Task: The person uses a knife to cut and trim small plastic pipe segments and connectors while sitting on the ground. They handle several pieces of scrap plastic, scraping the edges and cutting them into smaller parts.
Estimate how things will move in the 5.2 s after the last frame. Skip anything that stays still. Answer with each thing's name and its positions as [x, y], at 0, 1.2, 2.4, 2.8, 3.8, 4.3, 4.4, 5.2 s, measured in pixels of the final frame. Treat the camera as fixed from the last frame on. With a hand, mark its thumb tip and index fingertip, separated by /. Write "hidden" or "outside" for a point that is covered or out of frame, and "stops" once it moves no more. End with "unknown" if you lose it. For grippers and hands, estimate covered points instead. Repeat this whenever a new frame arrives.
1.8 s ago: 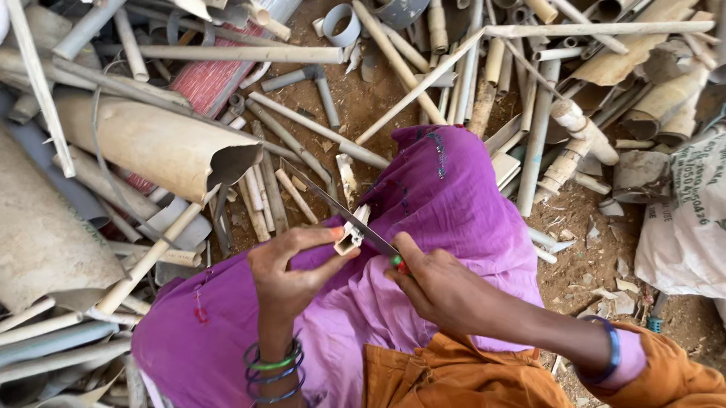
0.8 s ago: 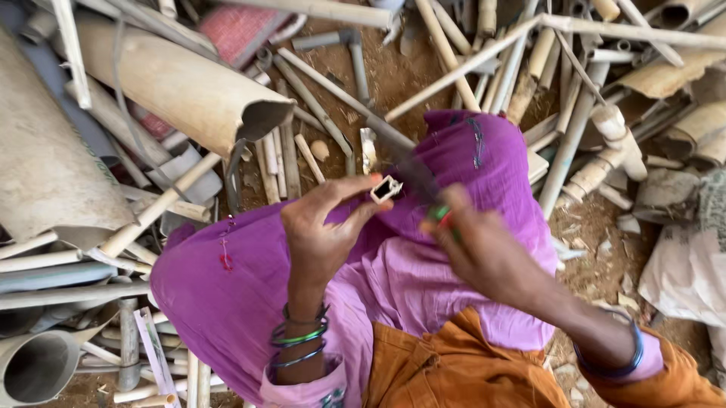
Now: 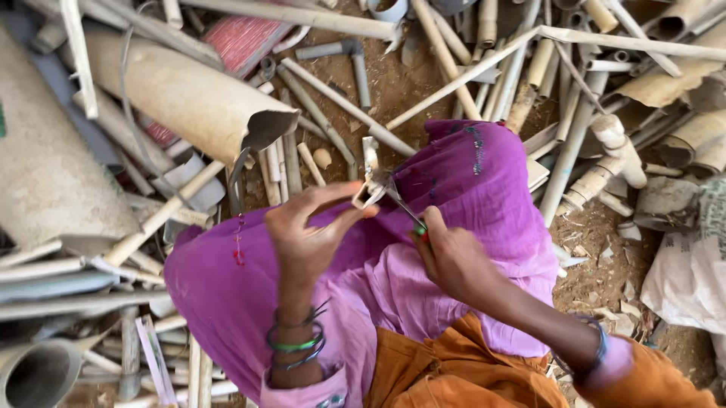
knife with green and red handle: [404, 207] [412, 189] [393, 223] [401, 208] [412, 201] [418, 200] [421, 200] [419, 238]
long white plastic channel strip: [371, 193] [373, 180] [365, 162] [364, 160] [371, 160] [373, 160] [375, 160] [362, 175]
left hand: [375, 208]/[356, 188] [327, 190]/[337, 171] [348, 169]/[332, 149] [350, 166]/[333, 146] [367, 169]/[348, 137] [367, 170]/[351, 141] [368, 172]/[352, 140] [337, 189]/[351, 164]
right hand: [415, 242]/[422, 247] [396, 214]/[401, 210] [413, 249]/[408, 216] [432, 239]/[419, 199] [447, 230]/[428, 197] [452, 229]/[434, 193] [455, 229]/[436, 194] [418, 259]/[433, 253]

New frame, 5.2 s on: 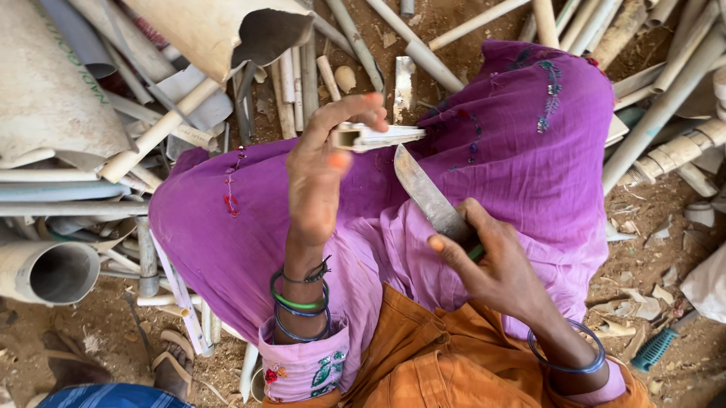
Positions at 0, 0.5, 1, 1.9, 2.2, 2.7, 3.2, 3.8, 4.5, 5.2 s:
knife with green and red handle: [442, 213] [412, 202] [458, 192] [421, 229] [489, 249] [362, 274] [321, 304] [313, 304] [320, 292] [301, 275]
long white plastic channel strip: [378, 137] [376, 249] [370, 217] outside outside [55, 178] [6, 218] [9, 235] [40, 214] outside
left hand: [340, 154]/[366, 117] [404, 188]/[373, 147] [377, 239]/[370, 168] [15, 275]/outside [21, 258]/outside outside/[8, 81] outside outside/[34, 221] outside/[15, 167] outside
right hand: [436, 239]/[456, 233] [406, 224]/[417, 202] [440, 202]/[438, 191] [413, 238]/[399, 223] [420, 233]/[414, 204] [376, 299]/[369, 251] [326, 327]/[311, 274] [307, 326]/[294, 274] [310, 304]/[303, 250] [284, 289]/[289, 228]

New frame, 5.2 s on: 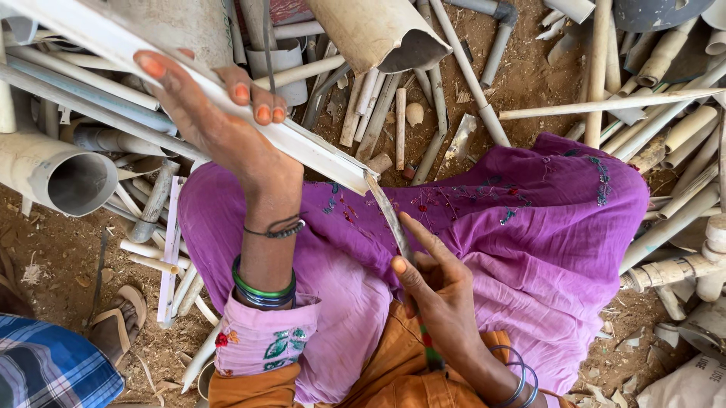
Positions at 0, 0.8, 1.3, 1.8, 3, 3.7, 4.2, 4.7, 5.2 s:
knife with green and red handle: [406, 255] [425, 278] [421, 266] [460, 233] [436, 299] [459, 288] [445, 284] [444, 271] [439, 263]
long white plastic channel strip: [210, 91] [229, 113] [236, 107] [331, 108] [346, 115] [305, 114] [326, 106] [275, 65] [333, 126]
left hand: [161, 79]/[185, 53] [128, 87]/[202, 68] [145, 92]/[235, 84] [262, 28]/[321, 39] [313, 91]/[360, 93] [231, 59]/[312, 88] [281, 94]/[360, 149] [291, 107]/[341, 101] [330, 156]/[362, 127]
right hand: [390, 262]/[405, 212] [414, 298]/[413, 246] [408, 282]/[409, 230] [440, 243]/[447, 208] [426, 266]/[425, 290] [445, 270]/[439, 281] [426, 264]/[427, 272] [428, 242]/[425, 246] [425, 243]/[423, 248]

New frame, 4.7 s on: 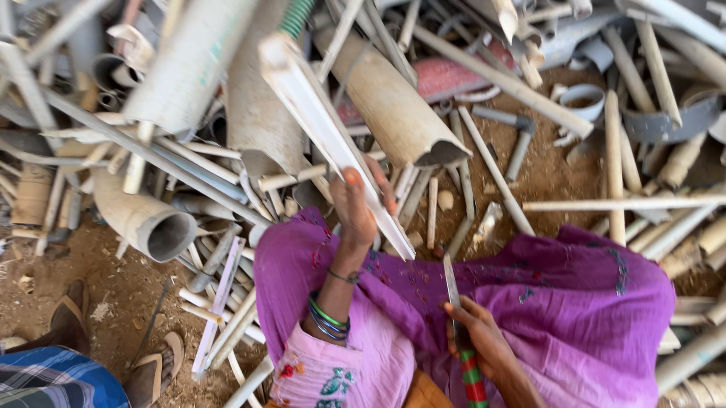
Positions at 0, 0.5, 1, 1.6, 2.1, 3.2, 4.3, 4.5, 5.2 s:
knife with green and red handle: [461, 334] [456, 326] [457, 314] [458, 313] [474, 337] [530, 392] [562, 389] [567, 397] [450, 275]
long white plastic channel strip: [340, 153] [374, 194] [395, 217] [439, 230] [466, 248] [435, 237] [441, 253] [442, 253] [440, 220]
left hand: [348, 180]/[381, 178] [370, 214]/[395, 197] [387, 220]/[419, 216] [460, 206]/[471, 190] [480, 212]/[500, 225] [490, 237]/[512, 245] [510, 278]/[532, 274] [516, 293]/[537, 287] [429, 188]/[459, 185]
right hand: [447, 304]/[444, 308] [443, 305]/[442, 311] [447, 316]/[451, 289] [451, 331]/[462, 277] [479, 364]/[479, 303] [526, 385]/[508, 355] [524, 362]/[513, 345] [535, 371]/[519, 350] [458, 319]/[465, 253]

